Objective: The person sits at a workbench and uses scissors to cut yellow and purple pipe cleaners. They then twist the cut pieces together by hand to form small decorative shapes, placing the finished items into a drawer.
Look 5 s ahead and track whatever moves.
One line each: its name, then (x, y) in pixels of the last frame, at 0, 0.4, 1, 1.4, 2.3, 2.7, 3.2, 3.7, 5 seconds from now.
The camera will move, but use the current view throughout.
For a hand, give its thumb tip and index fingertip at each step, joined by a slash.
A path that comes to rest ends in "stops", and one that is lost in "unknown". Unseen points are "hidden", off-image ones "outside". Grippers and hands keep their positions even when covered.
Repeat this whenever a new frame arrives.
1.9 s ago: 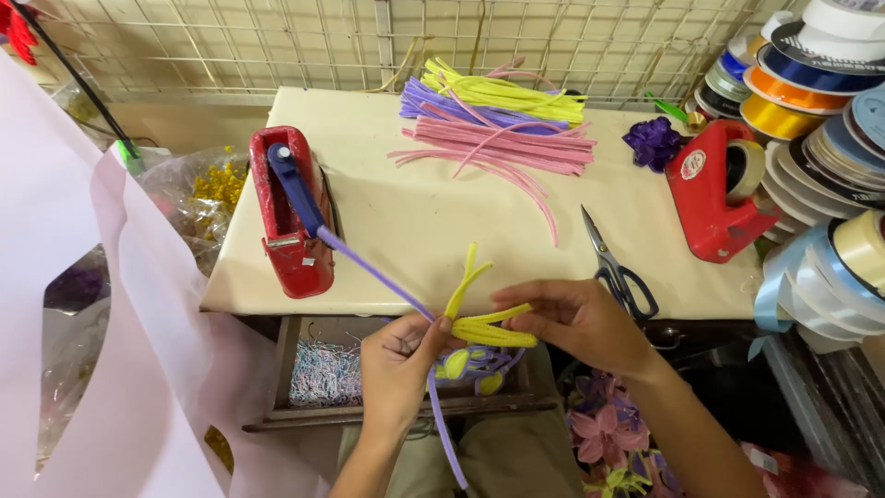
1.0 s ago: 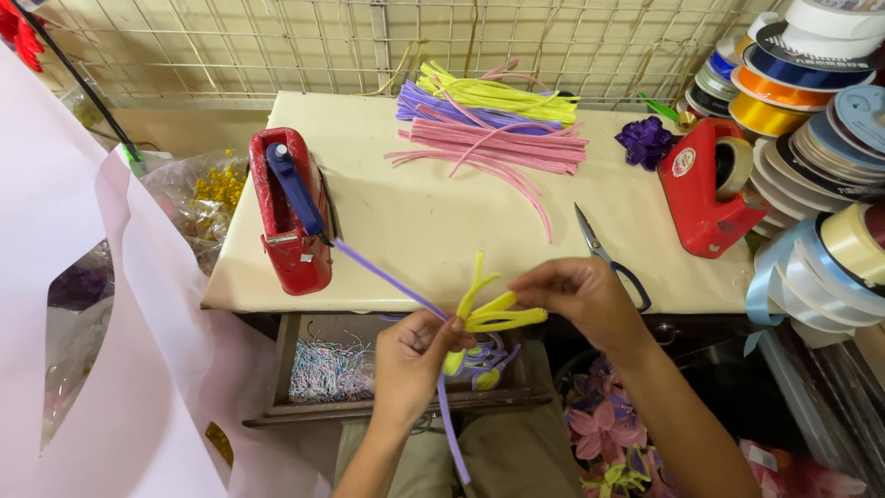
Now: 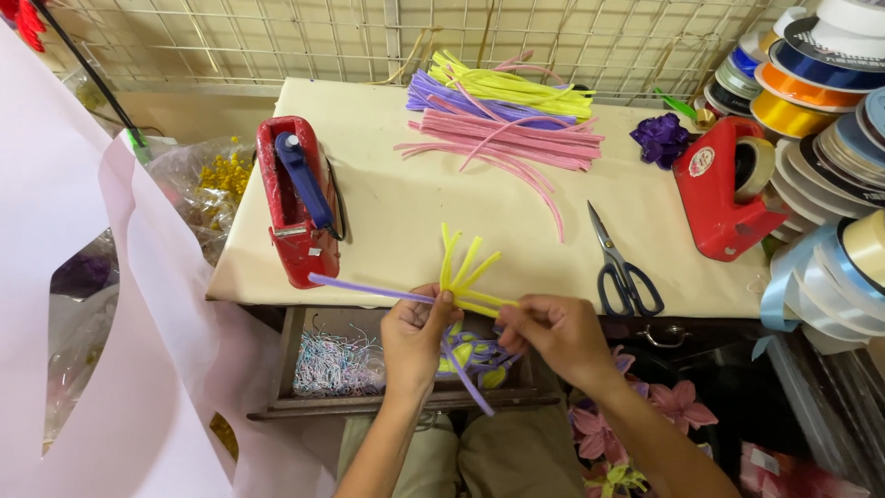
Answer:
yellow and purple pipe cleaner petal: (460, 293) (466, 296) (480, 311) (479, 333) (496, 335) (496, 335) (492, 321) (483, 326) (527, 359)
left hand: (448, 293)/(449, 290) (457, 295)/(456, 292) (466, 307)/(464, 307) (468, 324)/(463, 329) (476, 320)/(474, 320) (472, 321)/(463, 335) (466, 319)/(468, 315) (463, 309)/(469, 304) (470, 356)/(504, 349)
right hand: (501, 309)/(500, 325) (514, 300)/(509, 309) (517, 281)/(513, 295) (511, 297)/(500, 277) (484, 373)/(525, 396) (528, 363)/(566, 369) (514, 320)/(480, 305) (484, 337)/(504, 359) (523, 355)/(521, 371)

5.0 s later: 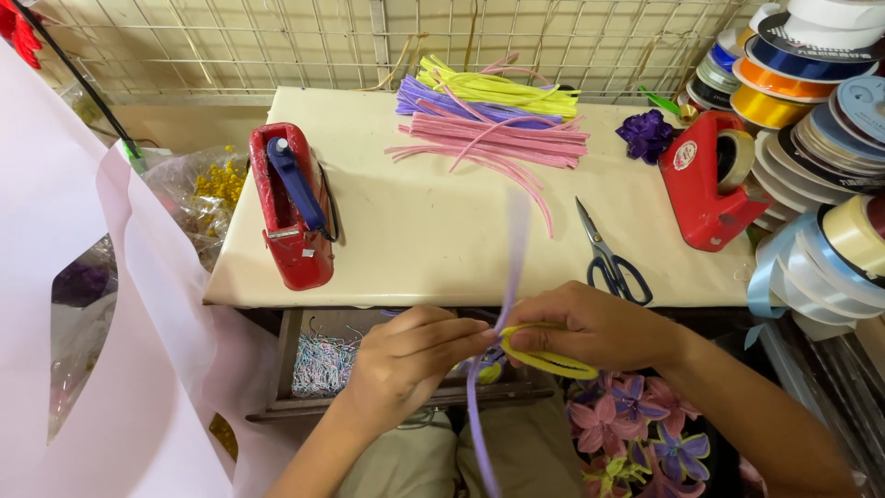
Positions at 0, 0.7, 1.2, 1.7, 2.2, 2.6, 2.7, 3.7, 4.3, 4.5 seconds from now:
yellow and purple pipe cleaner petal: (514, 344) (517, 346) (520, 346) (507, 258) (486, 257) (486, 255) (486, 259) (491, 261) (494, 261) (493, 253)
left hand: (458, 343)/(491, 334) (482, 350)/(497, 332) (497, 348)/(507, 336) (433, 273)/(437, 256) (465, 281)/(483, 271) (478, 297)/(482, 286) (476, 298)/(481, 284) (478, 308)/(488, 274) (478, 311)/(494, 274) (488, 311)/(504, 271)
right hand: (510, 341)/(511, 358) (519, 343)/(540, 354) (520, 351)/(520, 360) (499, 259)/(488, 252) (477, 268)/(473, 237) (470, 279)/(452, 199) (478, 289)/(451, 205) (505, 273)/(491, 251) (511, 270)/(505, 264) (511, 271)/(504, 264)

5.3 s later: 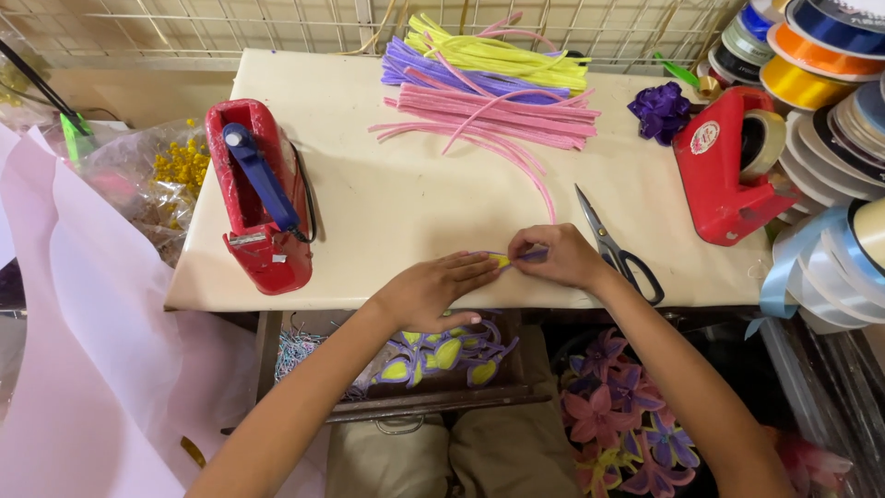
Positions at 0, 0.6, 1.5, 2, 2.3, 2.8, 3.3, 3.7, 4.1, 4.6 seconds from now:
yellow and purple pipe cleaner petal: (499, 260) (482, 278) (486, 275) (502, 271) (474, 276) (448, 247) (442, 300) (454, 318) (445, 292) (462, 251)
left hand: (480, 321)/(499, 276) (464, 268)/(476, 252) (479, 275)/(481, 287) (492, 278)/(491, 288) (448, 273)/(450, 282) (441, 251)/(438, 253) (452, 306)/(457, 314) (473, 323)/(478, 323) (463, 296)/(471, 295) (454, 257)/(459, 259)
right hand: (511, 269)/(509, 257) (510, 280)/(505, 263) (527, 283)/(527, 277) (507, 289)/(499, 294) (490, 274)/(499, 286) (453, 261)/(456, 270) (495, 295)/(492, 269) (471, 307)/(480, 301) (468, 275)/(467, 271) (466, 252)/(472, 243)

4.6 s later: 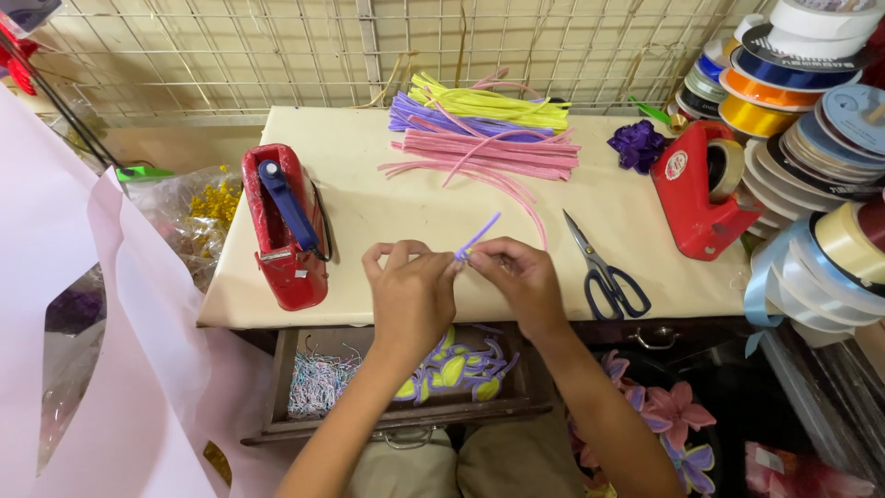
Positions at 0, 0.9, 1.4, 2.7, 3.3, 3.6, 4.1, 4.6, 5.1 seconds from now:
yellow and purple pipe cleaner petal: (459, 256) (483, 263) (451, 250) (473, 278) (462, 294) (479, 313) (446, 303) (436, 311) (455, 313)
left hand: (452, 261)/(457, 263) (457, 277)/(458, 281) (459, 264)/(475, 260) (471, 303)/(478, 303) (468, 315)/(472, 327) (484, 339)/(489, 363) (453, 327)/(468, 333) (456, 309)/(438, 265) (454, 297)/(467, 276)
right hand: (463, 256)/(467, 250) (478, 263)/(467, 266) (480, 288)/(480, 286) (455, 290)/(450, 275) (479, 280)/(463, 274) (497, 291)/(480, 289) (473, 303)/(459, 251) (459, 324)/(463, 350) (470, 328)/(486, 357)

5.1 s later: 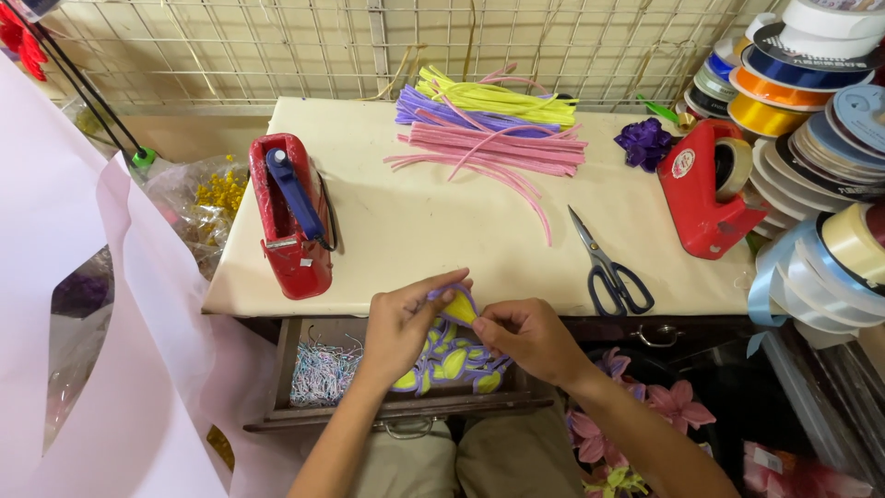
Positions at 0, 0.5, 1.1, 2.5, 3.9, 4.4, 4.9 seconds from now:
yellow and purple pipe cleaner petal: (458, 306) (459, 295) (476, 326) (479, 297) (477, 317) (492, 309) (487, 314)
left hand: (458, 290)/(470, 269) (481, 294)/(501, 282) (472, 344)/(487, 311) (491, 307)/(492, 287) (490, 334)/(494, 290) (479, 320)/(488, 267) (488, 322)/(502, 295)
right hand: (473, 321)/(488, 350) (483, 317)/(493, 351) (497, 339)/(506, 382) (495, 308)/(503, 348) (491, 323)/(509, 361) (510, 314)/(517, 351) (501, 324)/(516, 366)

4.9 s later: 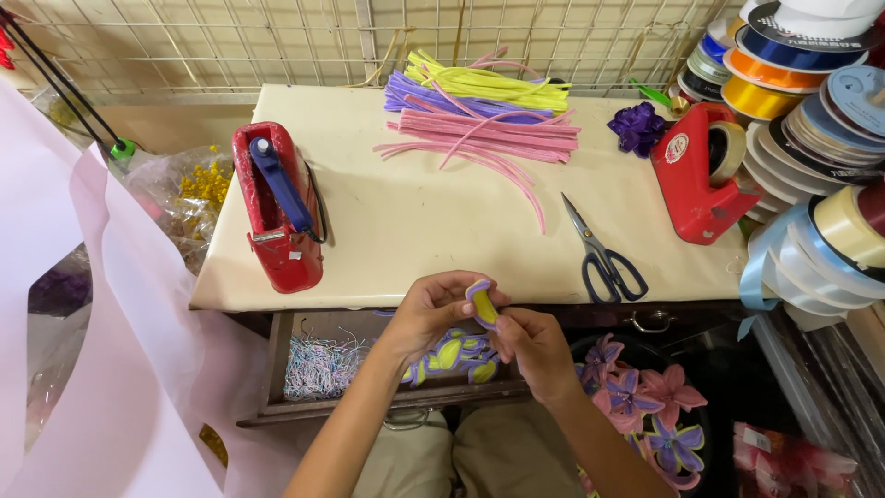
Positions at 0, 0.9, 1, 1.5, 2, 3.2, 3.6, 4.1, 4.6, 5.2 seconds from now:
loose yellow and purple pipe cleaner bunch: hidden hidden hidden hidden hidden outside (496, 91) outside (448, 217) (424, 236)
left hand: (484, 313)/(497, 286) (430, 272)/(414, 211) (418, 259)/(401, 207) (461, 246)/(459, 202) (465, 245)/(460, 217) (464, 242)/(463, 217) (463, 245)/(461, 218) (466, 243)/(462, 221) (418, 218)/(413, 195) (389, 221)/(328, 208)
right hand: (497, 314)/(512, 356) (496, 307)/(496, 318) (493, 312)/(487, 305) (510, 233)/(511, 218) (522, 118)/(492, 105) outside (492, 104)/(496, 90) outside (455, 224)/(451, 233) (495, 98)/(488, 93)

